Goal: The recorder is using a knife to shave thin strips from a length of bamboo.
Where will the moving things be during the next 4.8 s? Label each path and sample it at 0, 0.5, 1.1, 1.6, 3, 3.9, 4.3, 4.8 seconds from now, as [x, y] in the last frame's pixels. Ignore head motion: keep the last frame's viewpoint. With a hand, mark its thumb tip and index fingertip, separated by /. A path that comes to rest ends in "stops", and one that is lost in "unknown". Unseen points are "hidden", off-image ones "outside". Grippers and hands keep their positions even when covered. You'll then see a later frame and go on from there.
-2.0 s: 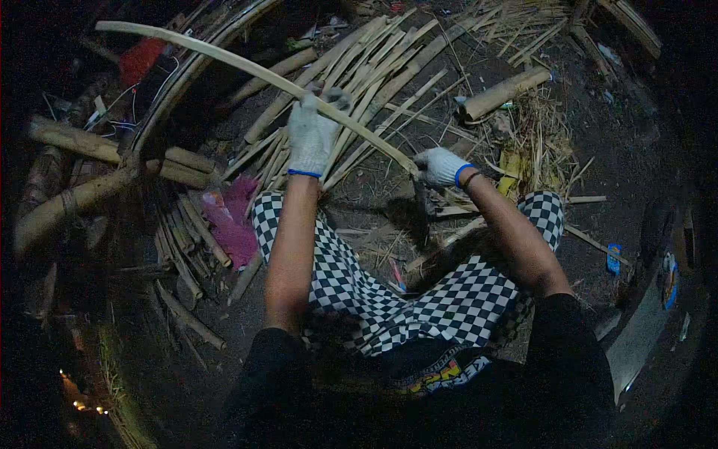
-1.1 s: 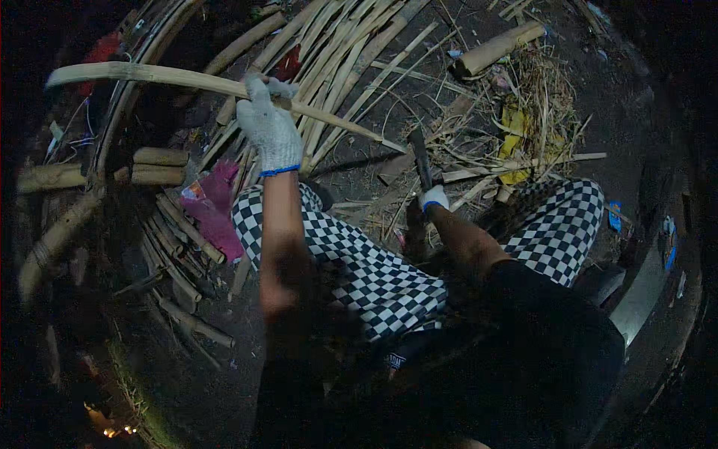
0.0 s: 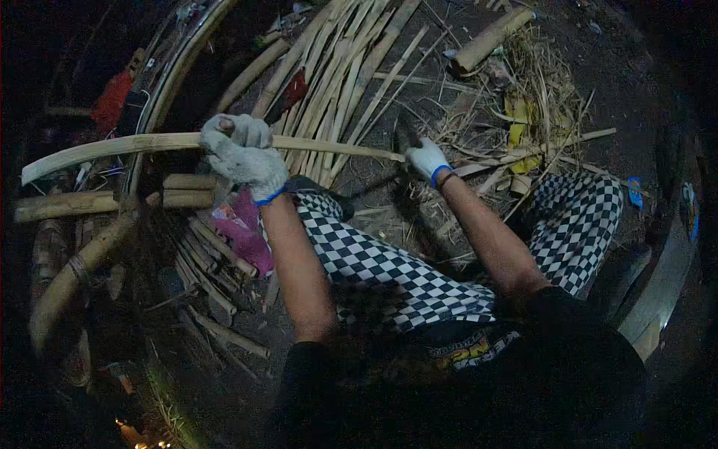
long pale bamboo strip: [213, 140] [215, 142] [229, 139] [246, 137] [234, 137] [233, 147] [240, 148] [240, 146]
long steel knife: [408, 135] [312, 133] [380, 149] [339, 127] [384, 147] [395, 146] [398, 150] [389, 145]
left hand: [198, 130]/[226, 124] [203, 140]/[243, 134] [209, 140]/[250, 132] [223, 129]/[254, 137] [210, 119]/[253, 134] [211, 134]/[255, 144] [229, 138]/[273, 143] [218, 137]/[262, 145]
right hand: [407, 149]/[413, 142] [351, 175]/[355, 167] [389, 178]/[395, 175] [368, 176]/[373, 171] [389, 171]/[393, 168] [405, 176]/[407, 176] [402, 180]/[405, 178] [405, 184]/[408, 181]

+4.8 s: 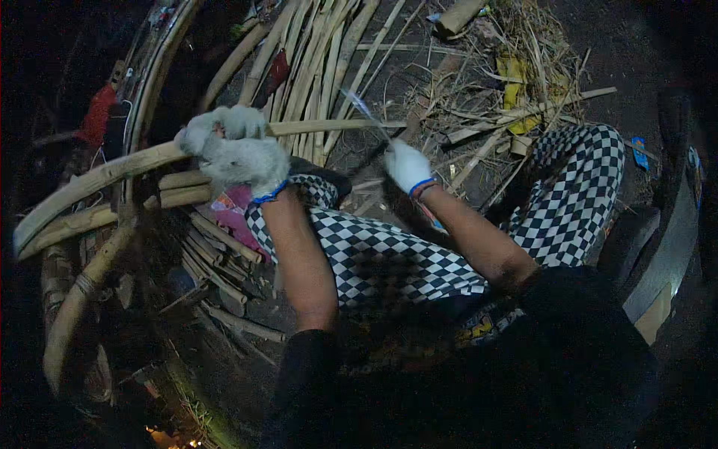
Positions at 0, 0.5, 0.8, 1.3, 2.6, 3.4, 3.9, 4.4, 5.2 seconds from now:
long pale bamboo strip: [200, 145] [199, 151] [196, 145] [192, 151] [211, 151] [212, 148] [210, 147] [212, 150] [216, 153]
long steel knife: [370, 118] [393, 128] [338, 105] [366, 115] [312, 122] [329, 121] [344, 130] [332, 125] [338, 108]
left hand: [181, 141]/[219, 140] [169, 142]/[208, 152] [169, 137]/[207, 150] [178, 139]/[199, 149] [164, 177]/[204, 145] [182, 174]/[239, 144] [175, 176]/[235, 145] [175, 183]/[234, 148] [174, 195]/[243, 158]
right hand: [391, 155]/[395, 151] [399, 154]/[402, 151] [369, 145]/[375, 139] [387, 148]/[395, 147] [347, 156]/[354, 152] [364, 156]/[369, 151] [375, 153]/[379, 151] [372, 152]/[376, 147] [367, 145]/[372, 143]

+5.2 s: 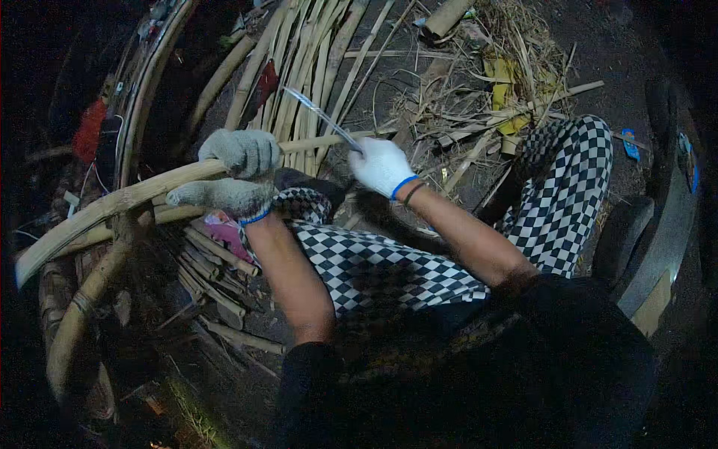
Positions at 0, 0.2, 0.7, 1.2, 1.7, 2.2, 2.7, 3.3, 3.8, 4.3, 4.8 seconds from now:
long pale bamboo strip: [205, 168] [204, 170] [202, 171] [197, 176] [194, 180] [194, 179] [192, 178] [191, 180] [190, 177] [196, 172] [194, 169]
long steel knife: [326, 119] [307, 132] [295, 133] [302, 131] [292, 131] [324, 123] [356, 127] [368, 144] [407, 152] [343, 138] [329, 141]
left hand: [166, 212]/[232, 173] [167, 213]/[229, 170] [165, 208]/[220, 170] [158, 212]/[215, 175] [154, 220]/[210, 181] [154, 221]/[208, 181] [153, 215]/[205, 180] [152, 214]/[204, 184] [153, 203]/[202, 178] [161, 194]/[210, 172] [157, 189]/[205, 171]
right hand: [356, 154]/[361, 152] [355, 164]/[357, 152] [350, 164]/[351, 154] [354, 161]/[355, 151] [347, 163]/[344, 149] [362, 159]/[371, 154] [375, 159]/[384, 154] [384, 164]/[393, 159] [410, 178]/[418, 179] [367, 165]/[370, 162] [362, 164]/[368, 167]

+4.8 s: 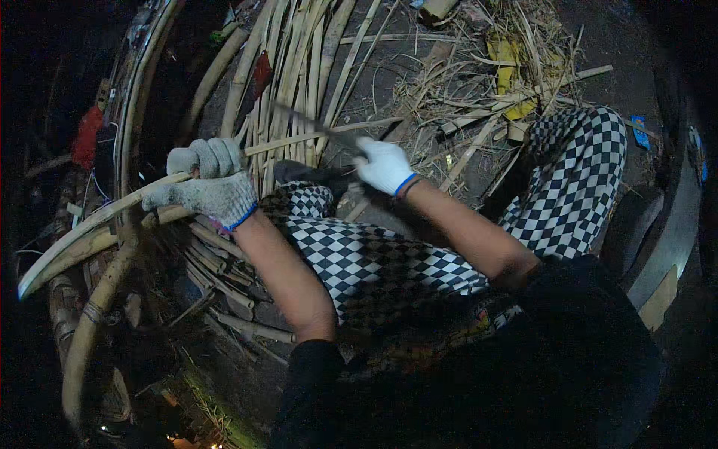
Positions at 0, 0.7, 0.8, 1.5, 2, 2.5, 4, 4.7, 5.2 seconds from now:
long steel knife: [325, 131] [390, 137] [378, 136] [342, 122] [369, 128] [407, 135] [331, 117] [384, 126] [395, 133]
right hand: [361, 155]/[367, 157] [398, 153]/[405, 156] [387, 150]/[394, 153] [375, 155]/[382, 150] [390, 159]/[398, 157] [410, 162]/[419, 161] [359, 149]/[362, 150] [386, 149]/[395, 153] [395, 156]/[404, 158]

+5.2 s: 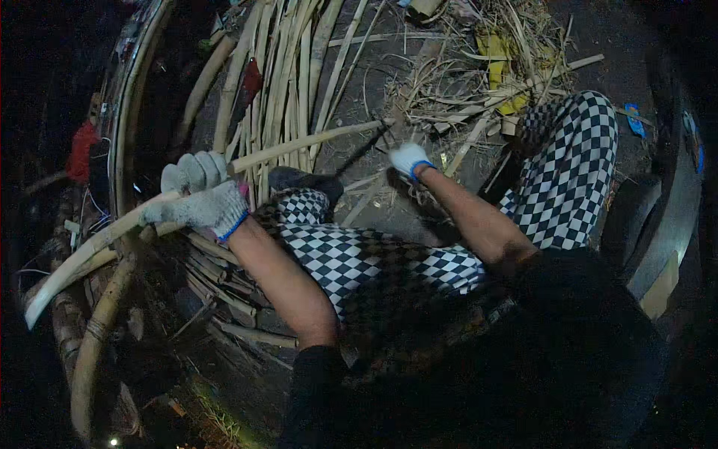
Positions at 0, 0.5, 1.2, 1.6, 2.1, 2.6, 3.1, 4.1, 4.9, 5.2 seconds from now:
long steel knife: [388, 135] [391, 141] [367, 135] [397, 140] [405, 140] [339, 119] [308, 118] [294, 129] [324, 119] [275, 138]
left hand: [139, 225]/[187, 192] [142, 224]/[188, 195] [144, 214]/[189, 188] [144, 215]/[189, 191] [144, 217]/[190, 190] [149, 238]/[195, 201] [160, 243]/[200, 207] [152, 234]/[199, 202] [151, 226]/[198, 193] [149, 228]/[196, 196]
right hand: [389, 158]/[399, 159] [395, 153]/[405, 157] [378, 157]/[386, 159] [396, 168]/[404, 170] [406, 169]/[413, 170] [363, 152]/[369, 152] [352, 153]/[355, 154] [332, 163]/[338, 162] [344, 160]/[350, 160] [330, 167]/[336, 163]

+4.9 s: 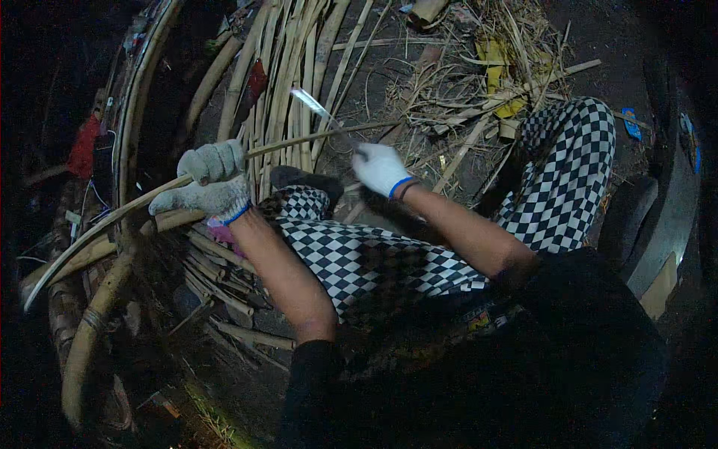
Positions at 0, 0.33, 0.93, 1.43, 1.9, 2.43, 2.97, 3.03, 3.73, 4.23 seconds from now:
long steel knife: [328, 117] [279, 134] [319, 128] [332, 119] [387, 148] [405, 139] [380, 139] [373, 134] [324, 121] [334, 121]
left hand: [152, 215]/[202, 184] [150, 218]/[199, 186] [150, 217]/[199, 186] [149, 218]/[200, 184] [150, 222]/[199, 188] [148, 214]/[197, 179] [148, 216]/[201, 181] [149, 211]/[202, 175] [146, 198]/[192, 181] [146, 205]/[192, 183]
right hand: [347, 157]/[352, 158] [333, 164]/[338, 161] [362, 156]/[369, 156] [362, 153]/[371, 151] [390, 160]/[402, 162] [398, 167]/[405, 170] [386, 148]/[395, 152] [377, 147]/[387, 151] [355, 154]/[360, 154] [358, 152]/[367, 153]

